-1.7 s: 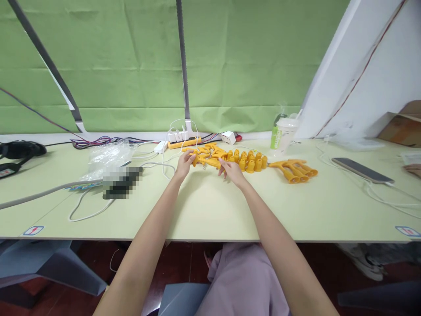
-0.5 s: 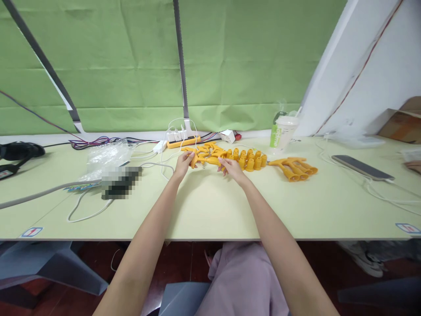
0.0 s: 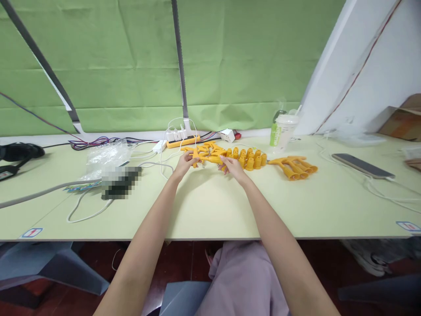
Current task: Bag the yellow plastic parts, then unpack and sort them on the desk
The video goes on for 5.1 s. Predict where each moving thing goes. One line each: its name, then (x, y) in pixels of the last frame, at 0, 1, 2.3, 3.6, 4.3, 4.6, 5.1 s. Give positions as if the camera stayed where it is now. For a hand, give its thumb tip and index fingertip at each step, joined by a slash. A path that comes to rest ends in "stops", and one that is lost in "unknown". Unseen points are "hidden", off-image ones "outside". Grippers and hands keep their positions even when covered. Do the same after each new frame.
yellow plastic fork with socket handle: (209, 159) (208, 160) (211, 161) (285, 162) (282, 171) stops
yellow Y-shaped fork head: hidden hidden hidden (194, 159) (194, 159) (185, 158) (197, 160)
left hand: (201, 158)/(198, 154) (203, 161)/(198, 155) (200, 156)/(200, 154) (189, 168)/(194, 161) (190, 167)/(191, 167) (189, 156)/(190, 156) (213, 165)/(213, 161)
right hand: (219, 156)/(219, 165) (218, 157)/(218, 167) (222, 156)/(221, 169) (284, 163)/(283, 164) (223, 164)/(224, 160) (227, 166)/(226, 159) (215, 168)/(214, 170)

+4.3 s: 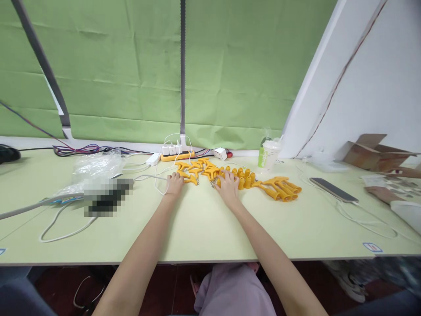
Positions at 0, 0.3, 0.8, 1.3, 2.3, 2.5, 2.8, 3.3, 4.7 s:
yellow Y-shaped fork head: (189, 178) (181, 174) (195, 178) (199, 178) (198, 174) (197, 173) (199, 174) (200, 178) (203, 179)
left hand: (183, 182)/(184, 183) (183, 172)/(184, 171) (207, 182)/(207, 179) (197, 177)/(198, 176) (197, 175)/(195, 169) (196, 175)/(194, 168) (194, 175)/(193, 168) (199, 178)/(196, 173) (202, 180)/(199, 174)
right hand: (216, 181)/(217, 177) (219, 184)/(218, 176) (208, 186)/(207, 187) (215, 186)/(216, 190) (215, 193)/(216, 181) (215, 193)/(216, 184) (216, 191)/(213, 182) (213, 189)/(213, 184) (217, 182)/(217, 185)

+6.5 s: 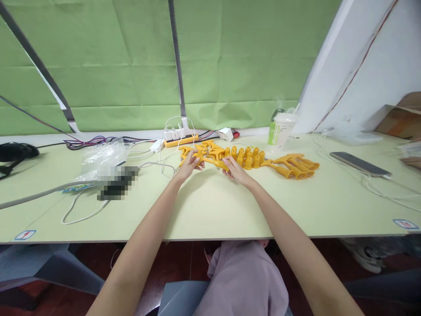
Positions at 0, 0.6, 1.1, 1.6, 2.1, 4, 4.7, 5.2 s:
left hand: (202, 157)/(200, 154) (199, 156)/(197, 153) (201, 157)/(199, 154) (198, 154)/(194, 152) (199, 154)/(196, 152) (210, 161)/(208, 157) (207, 158)/(204, 155) (204, 156)/(200, 154)
right hand: (222, 159)/(222, 163) (224, 158)/(223, 168) (229, 154)/(223, 176) (219, 166)/(222, 156) (226, 158)/(222, 164) unknown

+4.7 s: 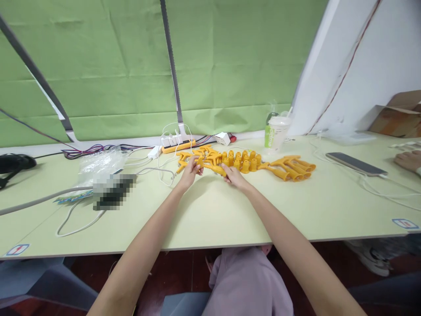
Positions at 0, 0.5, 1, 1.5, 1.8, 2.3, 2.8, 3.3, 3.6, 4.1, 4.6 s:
left hand: (203, 164)/(200, 161) (200, 162)/(196, 160) (202, 164)/(201, 161) (203, 164)/(202, 164) (204, 166)/(203, 166) (206, 167)/(203, 166) (208, 170)/(204, 167) (209, 170)/(204, 168) (210, 171)/(205, 167) (203, 162)/(199, 170) (200, 161)/(193, 170)
right hand: (221, 162)/(224, 176) (216, 167)/(220, 166) (221, 161)/(224, 174) (222, 159)/(222, 173) (223, 160)/(223, 173) (222, 159)/(223, 173) (222, 159)/(224, 174) (221, 159)/(223, 175) (221, 160)/(223, 175) (218, 165)/(221, 176) (212, 173)/(216, 177)

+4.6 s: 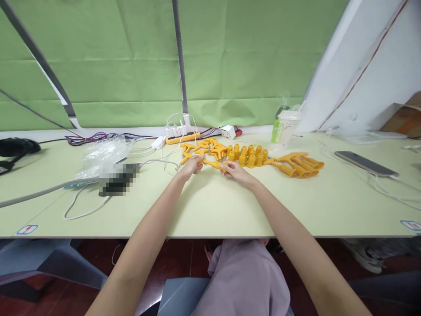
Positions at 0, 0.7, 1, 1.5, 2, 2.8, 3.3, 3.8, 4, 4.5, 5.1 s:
yellow Y-shaped fork head: (203, 161) (199, 163) (201, 163) (234, 149) (277, 164) hidden hidden hidden hidden hidden hidden
yellow plastic socket: (220, 166) (217, 166) (219, 167) (247, 151) (297, 168) hidden hidden hidden hidden hidden hidden
yellow Y-shaped fork head: hidden hidden hidden hidden (188, 158) (186, 146) (200, 152) (204, 155) stops
yellow plastic socket: hidden hidden hidden hidden hidden (251, 160) (224, 168) (227, 170) (228, 168) (227, 166) (227, 160)
left hand: (207, 153)/(199, 161) (202, 155)/(200, 165) (204, 155)/(201, 165) (200, 152)/(201, 154) (184, 164)/(185, 162) (197, 151)/(189, 152) (213, 158)/(204, 159) (206, 156)/(202, 155) stops
right hand: (219, 166)/(222, 170) (218, 170)/(217, 167) (219, 171)/(218, 165) (242, 152)/(243, 145) (289, 163)/(293, 161) (251, 157)/(252, 156) (218, 167)/(217, 164) (221, 171)/(220, 172) (226, 173)/(222, 165) (231, 174)/(222, 162) (225, 163)/(224, 158)

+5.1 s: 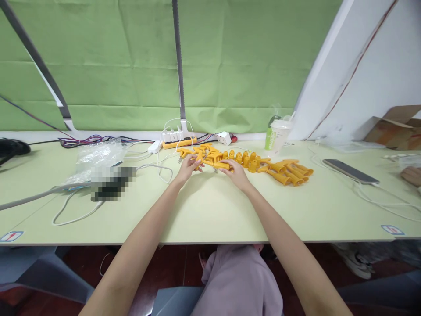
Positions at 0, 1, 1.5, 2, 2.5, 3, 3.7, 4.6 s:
right hand: (220, 169)/(219, 164) (221, 163)/(221, 171) (218, 170)/(218, 166) (222, 163)/(220, 167) (218, 167)/(220, 160) (226, 159)/(222, 165) stops

